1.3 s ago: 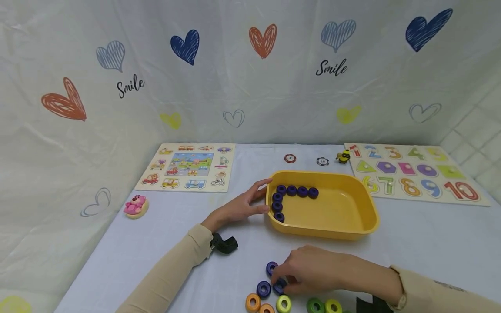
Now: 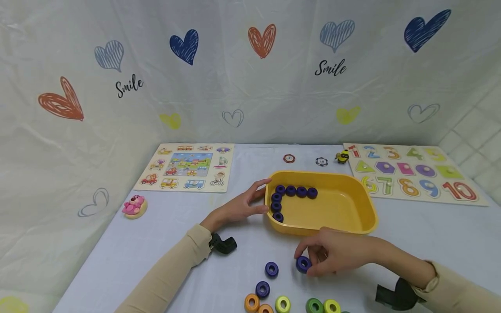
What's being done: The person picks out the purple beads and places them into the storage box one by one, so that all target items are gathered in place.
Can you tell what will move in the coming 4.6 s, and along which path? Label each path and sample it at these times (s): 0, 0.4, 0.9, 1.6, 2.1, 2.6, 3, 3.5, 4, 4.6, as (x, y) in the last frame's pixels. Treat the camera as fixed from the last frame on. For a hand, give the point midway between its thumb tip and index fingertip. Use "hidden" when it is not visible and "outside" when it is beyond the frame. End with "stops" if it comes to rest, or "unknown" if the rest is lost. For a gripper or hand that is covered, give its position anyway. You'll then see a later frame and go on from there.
purple ring bead: (303, 264) (307, 228) (303, 201) (291, 196) (288, 198) stops
right hand: (310, 267) (313, 232) (308, 204) (297, 200) (295, 200) (297, 197) (296, 200) (281, 245) (268, 291) (268, 291)

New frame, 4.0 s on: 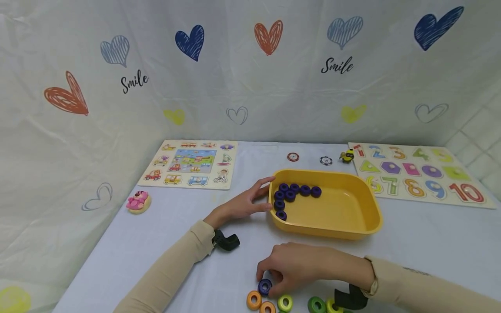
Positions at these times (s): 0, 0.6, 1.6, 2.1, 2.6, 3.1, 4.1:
purple ring bead: (265, 286) (265, 286) (299, 219) (309, 196) (304, 198) stops
right hand: (271, 290) (270, 290) (306, 221) (316, 199) (311, 200) (310, 197) (279, 272)

